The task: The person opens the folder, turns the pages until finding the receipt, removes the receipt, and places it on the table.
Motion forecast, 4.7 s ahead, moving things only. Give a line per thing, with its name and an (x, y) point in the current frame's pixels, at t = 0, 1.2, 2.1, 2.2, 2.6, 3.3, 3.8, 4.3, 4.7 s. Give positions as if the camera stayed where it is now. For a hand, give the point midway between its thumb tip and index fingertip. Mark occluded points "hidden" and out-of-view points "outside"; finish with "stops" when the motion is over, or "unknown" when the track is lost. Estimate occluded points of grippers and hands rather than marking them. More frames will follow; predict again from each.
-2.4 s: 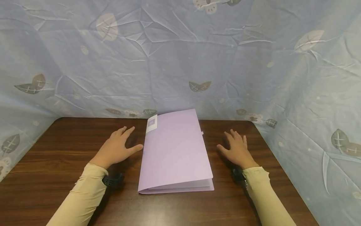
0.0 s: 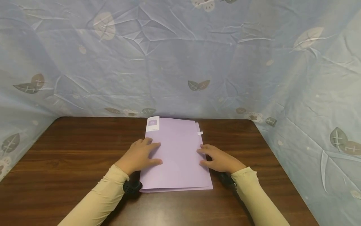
left hand: (160, 152) (183, 162) (201, 174) (200, 175) (199, 174) (206, 169) (210, 170) stops

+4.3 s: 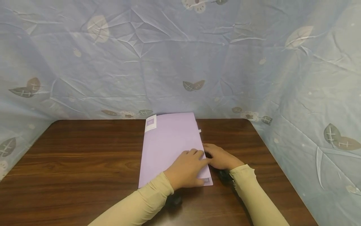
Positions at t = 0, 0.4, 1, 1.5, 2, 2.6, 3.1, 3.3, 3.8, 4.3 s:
purple folder: (174, 150) (174, 149) (174, 150) (173, 148) (173, 149) (173, 149) (171, 148) (169, 148) (163, 150) (158, 151)
left hand: (208, 170) (208, 169) (210, 171) (209, 165) (211, 168) (209, 164) (202, 155) (197, 152) (163, 144) (134, 138)

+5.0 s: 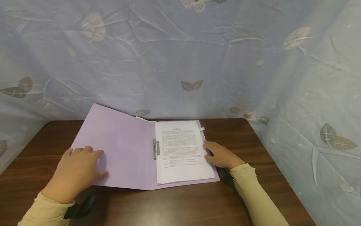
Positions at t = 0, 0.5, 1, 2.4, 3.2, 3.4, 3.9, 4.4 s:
left hand: (104, 164) (124, 165) (141, 162) (148, 162) (143, 161) (140, 157) stops

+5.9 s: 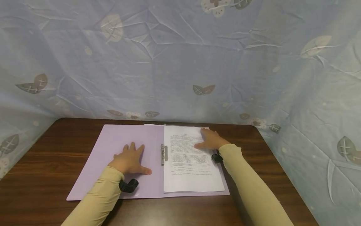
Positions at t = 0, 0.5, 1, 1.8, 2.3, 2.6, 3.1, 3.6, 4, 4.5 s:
right hand: (197, 137) (203, 133) (202, 136) (206, 132) (206, 136) (206, 140) (209, 147) (210, 148) (211, 149) (214, 149)

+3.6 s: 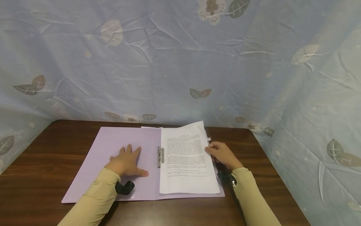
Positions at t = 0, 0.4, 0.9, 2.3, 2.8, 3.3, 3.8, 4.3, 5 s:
purple folder: (153, 162) (153, 162) (153, 162) (161, 160) stops
white printed top page: (187, 158) (187, 158) (189, 157) (196, 157) (196, 156) (197, 155) (195, 151) (186, 146) (161, 150)
right hand: (206, 150) (207, 152) (210, 151) (216, 151) (219, 153) (219, 148) (214, 139) (197, 128) (156, 133)

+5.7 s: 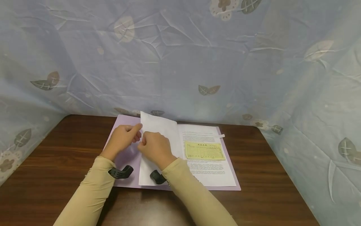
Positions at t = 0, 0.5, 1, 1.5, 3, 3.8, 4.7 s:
yellow receipt: (204, 151) (204, 151) (204, 151) (204, 151) (213, 149) stops
left hand: (140, 132) (139, 138) (139, 137) (138, 137) (139, 145) (146, 150) (146, 152)
right hand: (144, 146) (147, 144) (195, 139) (221, 145) (220, 149) stops

